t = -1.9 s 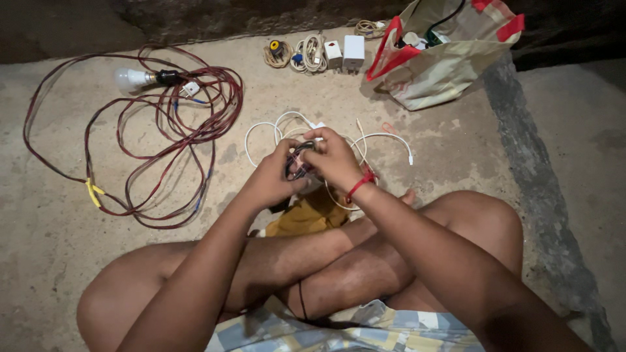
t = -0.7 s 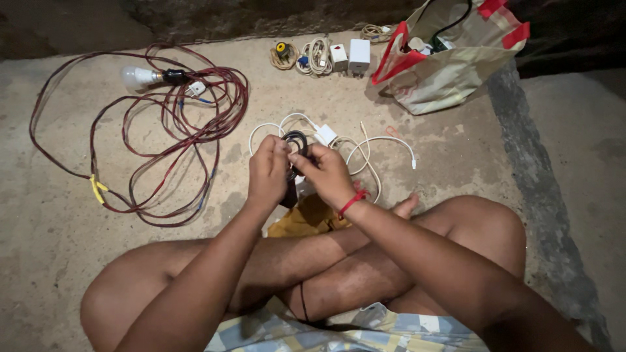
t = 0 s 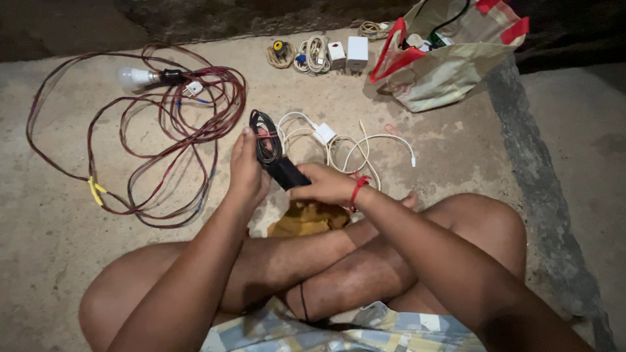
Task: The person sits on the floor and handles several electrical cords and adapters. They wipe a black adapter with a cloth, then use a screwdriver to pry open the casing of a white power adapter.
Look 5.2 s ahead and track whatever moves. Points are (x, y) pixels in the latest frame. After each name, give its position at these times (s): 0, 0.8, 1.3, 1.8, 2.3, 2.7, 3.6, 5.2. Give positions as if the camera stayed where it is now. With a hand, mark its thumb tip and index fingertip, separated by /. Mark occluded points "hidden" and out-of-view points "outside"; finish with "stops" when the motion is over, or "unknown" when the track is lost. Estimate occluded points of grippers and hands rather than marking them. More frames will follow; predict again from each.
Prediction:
black adapter with coiled cord: (277, 159) (276, 148) (273, 146) (291, 130) (307, 51) (335, 26) (346, 28) (334, 57)
left hand: (247, 129)/(262, 133) (289, 152)/(249, 124) (285, 162)/(260, 132) (293, 146)/(280, 118) (309, 71)/(285, 60) (332, 39)/(318, 27) (346, 42)/(335, 28) outside
right hand: (289, 194)/(294, 190) (293, 178)/(295, 147) (294, 213)/(302, 194) (325, 140)/(328, 132) (317, 151)/(322, 139) (310, 154)/(317, 140) (312, 163)/(315, 157) (317, 173)/(320, 161)

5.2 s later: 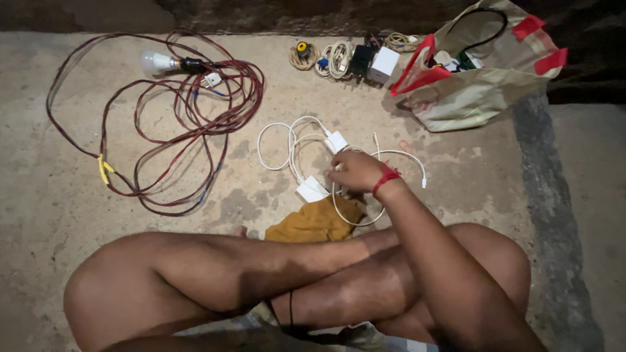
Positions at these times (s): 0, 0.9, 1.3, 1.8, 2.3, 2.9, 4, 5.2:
large white adapter with cable: (312, 190) (312, 190) (312, 190) (312, 190) (312, 190) (316, 200) (291, 206) (300, 174)
left hand: outside (293, 196)/(297, 176) (294, 197)/(297, 184) (292, 194)/(294, 183) (299, 170)/(288, 158) (305, 207)/(321, 193) (279, 216)/(310, 202) (284, 178)/(302, 161)
right hand: (330, 176)/(335, 165) (340, 178)/(347, 176) (332, 194)/(334, 183) (332, 197)/(330, 183) (332, 186)/(340, 184) (332, 174)/(321, 170) (385, 137)/(372, 120) (343, 197)/(335, 194)

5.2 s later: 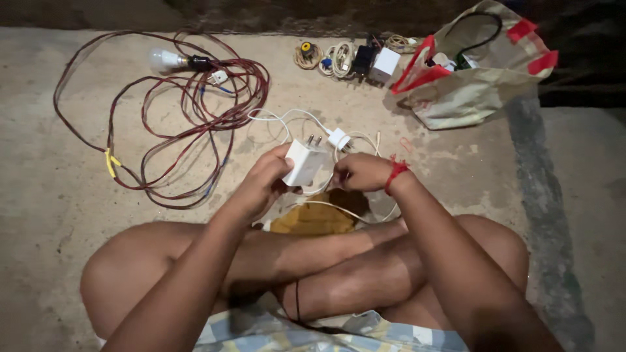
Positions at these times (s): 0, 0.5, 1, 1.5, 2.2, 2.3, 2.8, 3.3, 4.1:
large white adapter with cable: (303, 163) (291, 143) (282, 137) (285, 144) (287, 143) (275, 139) (272, 138) (273, 137) (276, 141)
mustard yellow cloth: (315, 216) (299, 221) (306, 215) (314, 143) (351, 167) (349, 199) (307, 219) stops
orange and black screwdriver: hidden hidden hidden (314, 214) (314, 214) (314, 214) hidden hidden (343, 170)
left hand: (290, 164)/(307, 149) (272, 135)/(298, 131) (266, 128)/(284, 123) (280, 139)/(283, 121) (263, 129)/(296, 125) (249, 122)/(285, 118) (244, 120)/(282, 124) (246, 120)/(282, 122) (251, 124)/(286, 128)
right hand: (345, 187)/(337, 185) (313, 230)/(303, 209) (321, 227)/(306, 214) (320, 164)/(315, 128) (343, 154)/(339, 148) (335, 200)/(319, 182) (324, 195)/(312, 196) (358, 195)/(354, 189) (363, 137)/(362, 138)

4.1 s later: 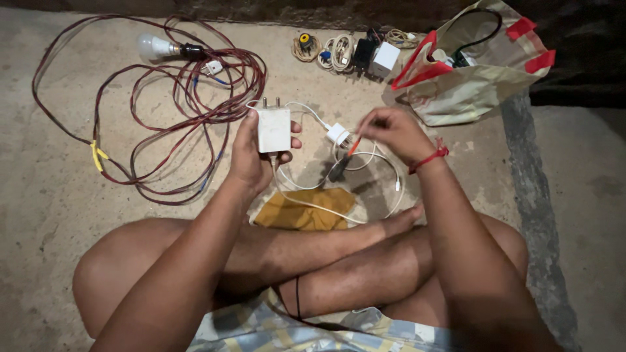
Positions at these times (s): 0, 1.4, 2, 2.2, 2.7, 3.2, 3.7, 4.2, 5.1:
large white adapter with cable: (274, 129) (305, 137) (302, 151) (303, 152) (302, 154) stops
left hand: (250, 109)/(286, 115) (281, 127)/(309, 108) (269, 124)/(314, 126) (270, 124)/(314, 129) (271, 124)/(315, 133) (273, 126)/(316, 133) stops
right hand: (363, 128)/(361, 129) (325, 152)/(321, 144) (312, 162)/(310, 161) (312, 154)/(312, 152) stops

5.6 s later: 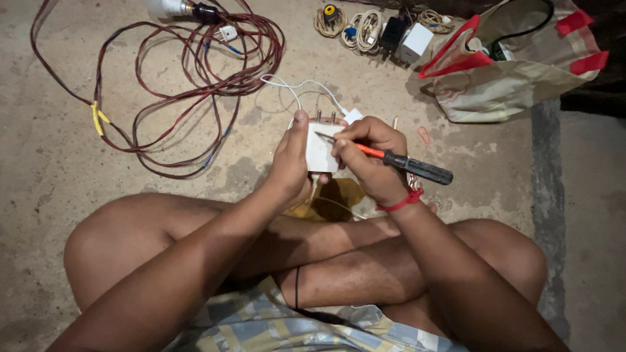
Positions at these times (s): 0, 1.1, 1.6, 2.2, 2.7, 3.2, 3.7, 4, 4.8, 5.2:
large white adapter with cable: (323, 147) (323, 146) (322, 146) (321, 146) (321, 146) (320, 140) (319, 141) (314, 137) (308, 141) (308, 141)
orange and black screwdriver: (387, 157) (386, 154) (386, 154) (386, 156) (385, 156) (378, 170) (376, 170) (379, 172) (355, 195) (357, 192)
left hand: (297, 111)/(339, 126) (298, 113)/(338, 126) (297, 111)/(340, 124) (295, 110)/(339, 124) (295, 110)/(335, 127) (291, 107)/(334, 116) (288, 110)/(331, 118) (288, 109)/(326, 109) (265, 104)/(316, 116) (261, 106)/(314, 116)
right hand: (342, 141)/(341, 139) (341, 142)/(339, 139) (342, 141)/(340, 139) (339, 142)/(339, 141) (342, 137)/(341, 135) (335, 152)/(336, 149) (333, 149)/(335, 146) (339, 149)/(339, 142) (317, 167)/(323, 165) (320, 165)/(324, 162)

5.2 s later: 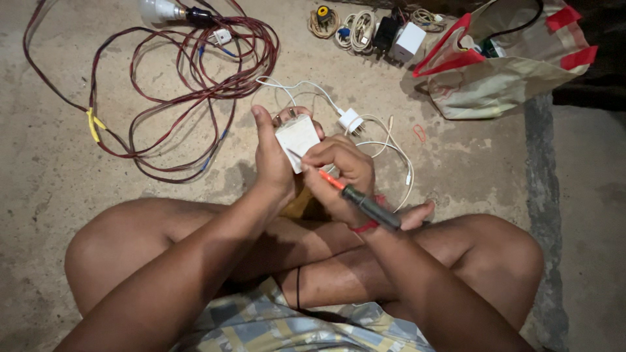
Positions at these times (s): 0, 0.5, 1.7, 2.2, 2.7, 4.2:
large white adapter with cable: (298, 142) (297, 142) (317, 161) (312, 157) (306, 151) (307, 151)
orange and black screwdriver: (348, 192) (343, 193) (349, 154) (400, 145) (386, 172) (373, 180)
left hand: (250, 108)/(304, 116) (250, 109)/(303, 117) (270, 121)/(331, 126) (262, 115)/(324, 132) (255, 111)/(314, 122) (262, 115)/(313, 122)
right hand: (311, 166)/(314, 163) (307, 166)/(312, 164) (307, 153)/(313, 138) (375, 106)/(360, 118) (345, 141)/(337, 128) (326, 157)/(326, 144)

